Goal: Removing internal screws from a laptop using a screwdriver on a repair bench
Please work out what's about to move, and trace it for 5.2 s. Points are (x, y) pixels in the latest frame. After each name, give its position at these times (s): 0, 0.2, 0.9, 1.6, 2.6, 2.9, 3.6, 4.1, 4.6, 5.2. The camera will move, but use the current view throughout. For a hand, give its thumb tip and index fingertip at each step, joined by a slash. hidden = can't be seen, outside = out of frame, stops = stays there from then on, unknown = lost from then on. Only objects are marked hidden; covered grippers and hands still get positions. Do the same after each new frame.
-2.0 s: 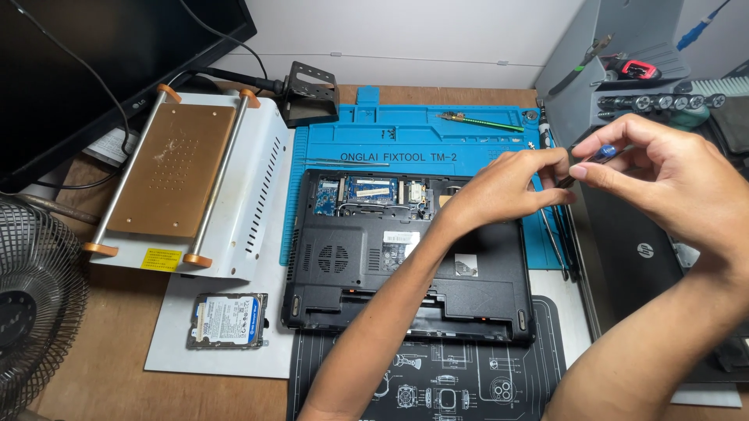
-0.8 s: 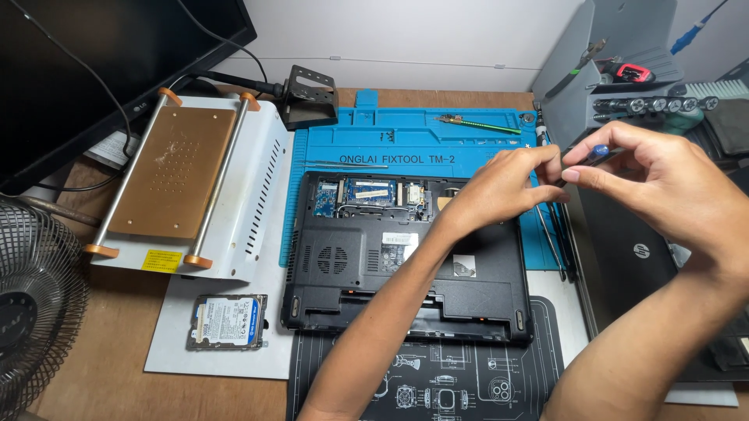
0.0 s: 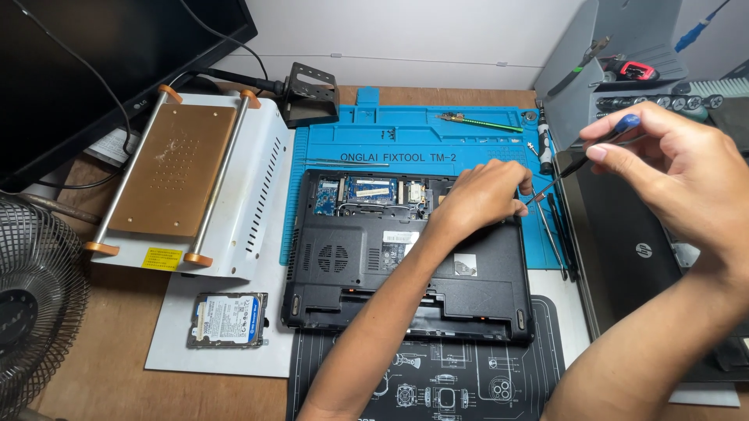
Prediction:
black precision screwdriver with blue cap: (575, 165) (583, 157) (586, 150) (589, 147) (576, 156) (572, 156) (563, 157) (525, 161) (459, 162) (487, 146)
left hand: (519, 214)/(522, 196) (507, 198)/(509, 205) (505, 198)/(508, 203) (469, 174)/(485, 183) (486, 158)/(496, 162) (464, 122)/(468, 119) (385, 126)/(387, 138) (397, 152)/(408, 152) (405, 140)/(413, 136) (471, 182)/(475, 168)
right hand: (590, 151)/(587, 137) (600, 138)/(600, 122) (604, 131)/(607, 117) (607, 131)/(612, 118) (594, 137)/(592, 123) (587, 138)/(585, 125) (578, 139)/(578, 127) (527, 149)/(529, 140) (458, 153)/(460, 148) (496, 135)/(514, 113)

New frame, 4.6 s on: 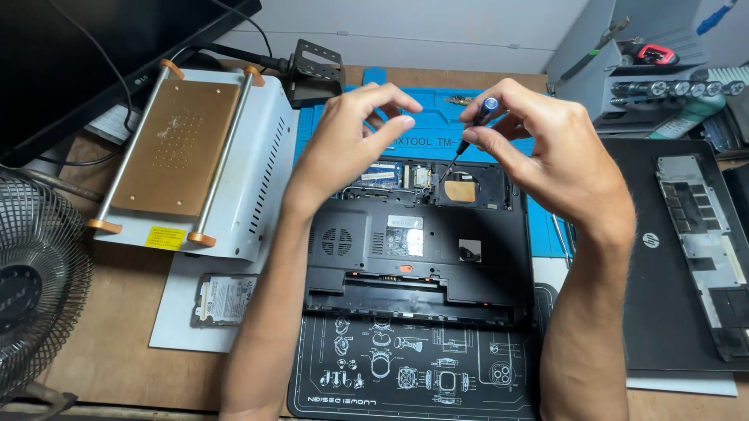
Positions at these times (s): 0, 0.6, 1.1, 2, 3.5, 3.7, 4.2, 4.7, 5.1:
black precision screwdriver with blue cap: (466, 143) (496, 126) (501, 116) (452, 91) (439, 155) (396, 150) (283, 121) (280, 121) (281, 129)
left hand: (411, 119)/(419, 116) (477, 164)/(482, 150) (452, 138)/(465, 152) (410, 117)/(419, 132) (445, 164)/(450, 171) (398, 164)/(398, 167) (288, 119)/(291, 116) (286, 114)/(291, 111) (285, 122)/(290, 123)
right hand: (466, 133)/(467, 128) (505, 114)/(526, 91) (538, 110)/(558, 83) (672, 19)/(565, 56) (438, 151)/(436, 146) (412, 154)/(413, 116) (427, 143)/(425, 111) (432, 145)/(427, 117) (431, 147)/(426, 119)

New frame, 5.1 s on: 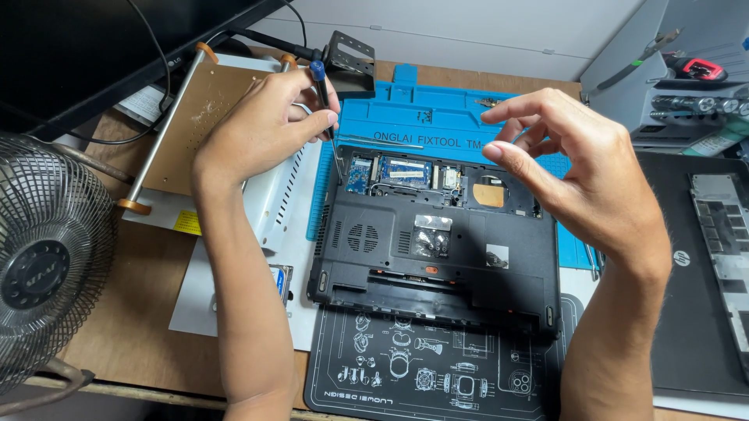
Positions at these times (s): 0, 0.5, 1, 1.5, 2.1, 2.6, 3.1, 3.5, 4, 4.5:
black precision screwdriver with blue cap: (329, 122) (334, 130) (332, 129) (335, 135) (323, 136) (327, 130) (328, 137) (328, 138) (334, 133) (331, 141)
left hand: (334, 115)/(338, 116) (339, 123)/(352, 128) (341, 130)/(345, 127) (350, 147)/(342, 141) (336, 145)/(343, 143) (344, 153)/(328, 150) (333, 151)/(339, 153) (335, 150)/(341, 147) (347, 154)/(349, 139) (337, 150)/(339, 151)
right hand: (489, 151)/(485, 122) (491, 155)/(487, 130) (484, 160)/(482, 134) (485, 161)/(482, 136) (419, 173)/(417, 155) (307, 129)/(314, 116) (306, 133)/(332, 121) (309, 133)/(323, 121) (309, 125)/(316, 112) (318, 134)/(317, 123)

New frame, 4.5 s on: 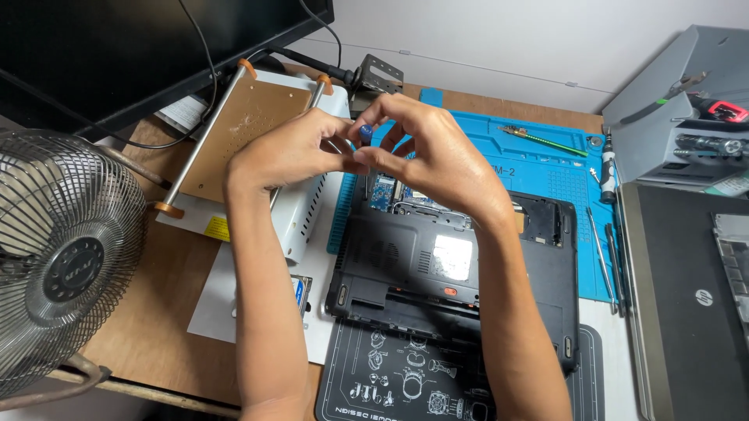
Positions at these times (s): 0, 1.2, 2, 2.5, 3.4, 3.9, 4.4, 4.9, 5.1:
left hand: (370, 169)/(371, 170) (372, 172)/(379, 165) (375, 179)/(358, 169) (373, 183)/(362, 178) (375, 182)/(344, 170) (373, 179)/(367, 172) stops
right hand: (358, 154)/(357, 143) (373, 150)/(365, 137) (351, 165)/(364, 156) (354, 158)/(365, 150) (346, 154)/(367, 155) (352, 154)/(366, 144) (371, 148)/(369, 134) (359, 152)/(359, 141) (366, 150)/(362, 141)

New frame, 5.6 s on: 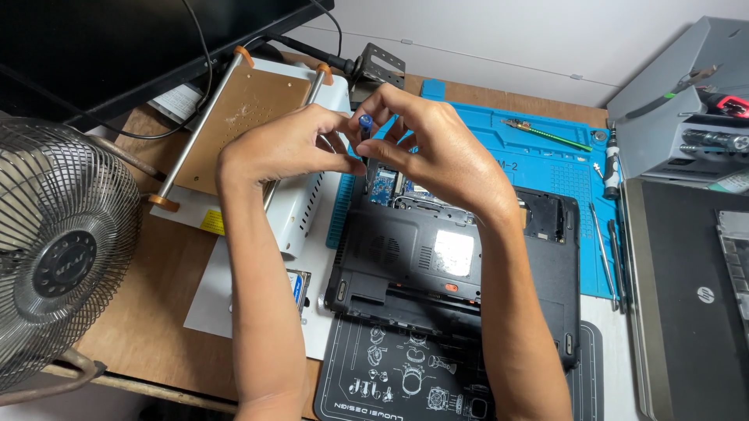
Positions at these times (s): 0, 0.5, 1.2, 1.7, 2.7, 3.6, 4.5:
left hand: (366, 174)/(367, 167) (373, 178)/(357, 165) (371, 174)/(371, 170) (383, 177)/(361, 171) (369, 172)/(366, 169) (375, 177)/(350, 163) (376, 177)/(352, 168)
right hand: (358, 146)/(362, 133) (350, 153)/(364, 150) (364, 147)/(363, 135) (351, 147)/(366, 145) (366, 146)/(369, 135) (345, 160)/(361, 148) (345, 149)/(357, 148)

